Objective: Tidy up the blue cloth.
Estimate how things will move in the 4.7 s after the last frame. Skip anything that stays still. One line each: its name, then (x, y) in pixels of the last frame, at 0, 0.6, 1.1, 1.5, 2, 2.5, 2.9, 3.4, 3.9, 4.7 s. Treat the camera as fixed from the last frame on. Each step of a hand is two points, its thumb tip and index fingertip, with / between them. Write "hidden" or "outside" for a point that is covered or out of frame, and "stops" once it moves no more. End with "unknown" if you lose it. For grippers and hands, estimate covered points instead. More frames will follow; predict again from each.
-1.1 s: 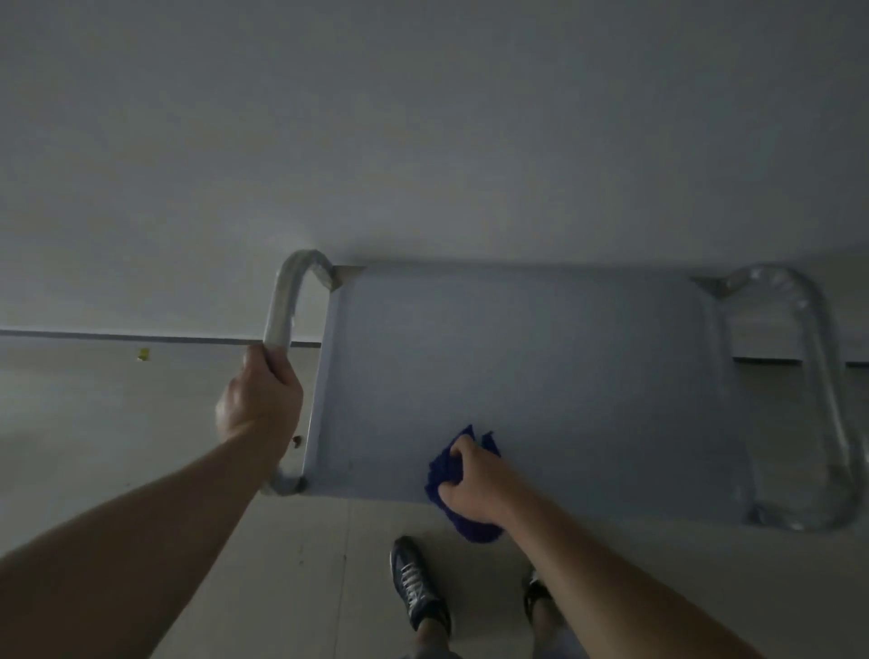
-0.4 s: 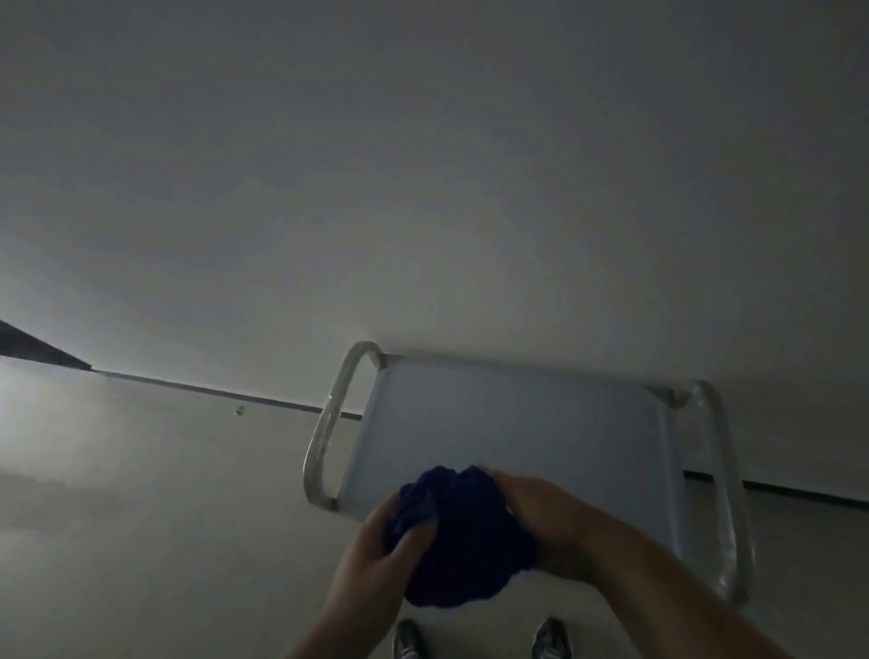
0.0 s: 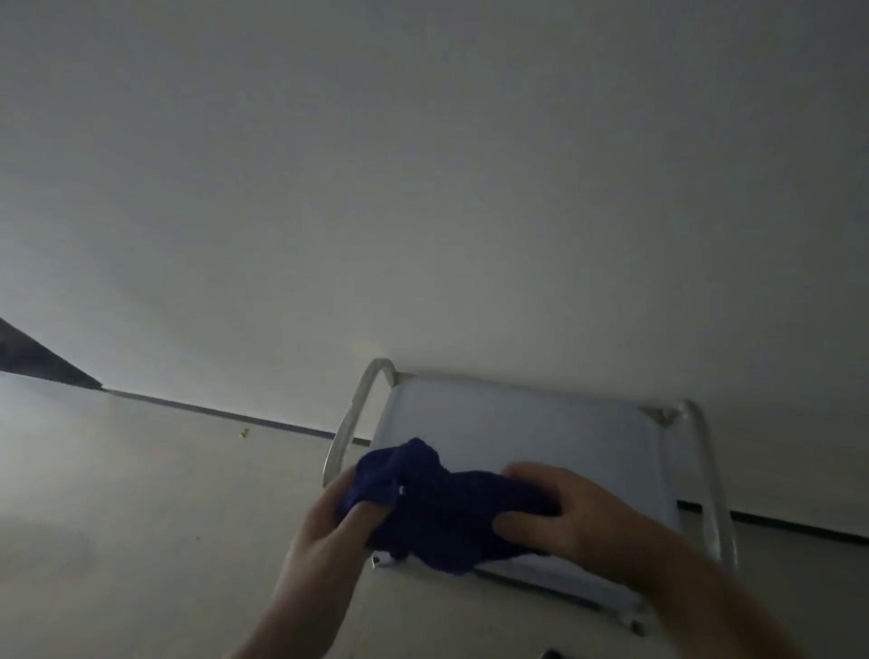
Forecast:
blue cloth: (441, 510) outside outside outside outside outside outside outside outside outside
left hand: (393, 485)/(403, 459) outside outside outside outside outside outside outside outside outside
right hand: (491, 516)/(490, 507) outside outside outside outside outside outside outside outside outside

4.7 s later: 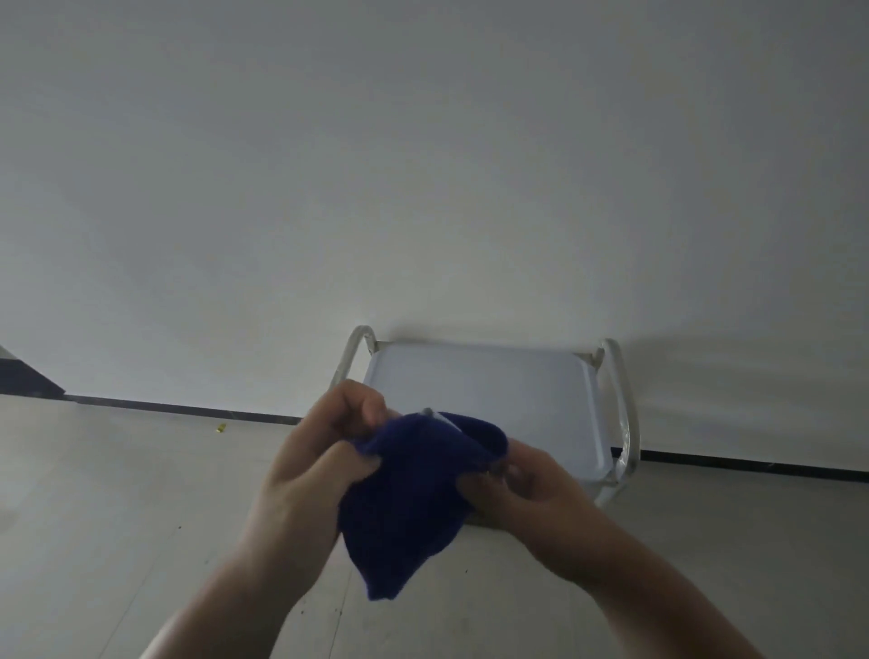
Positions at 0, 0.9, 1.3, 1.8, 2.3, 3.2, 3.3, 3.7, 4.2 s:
blue cloth: (411, 492) (448, 490) (420, 474) (372, 452) (372, 481) (431, 520) (433, 516) (388, 521) (301, 570)
left hand: (377, 469)/(385, 444) (436, 425)/(408, 437) (453, 424)/(422, 427) (303, 335)/(281, 341) (185, 379)/(182, 406) (412, 470)/(429, 456) (391, 453)/(417, 444) (288, 444)/(319, 439) (209, 538)/(228, 538)
right hand: (456, 466)/(431, 441) (486, 513)/(469, 501) (433, 545)/(444, 460) (451, 560)/(455, 566) (548, 525)/(540, 530) (497, 478)/(472, 475) (455, 487)/(456, 497) (443, 514)/(431, 509) (371, 547)/(364, 536)

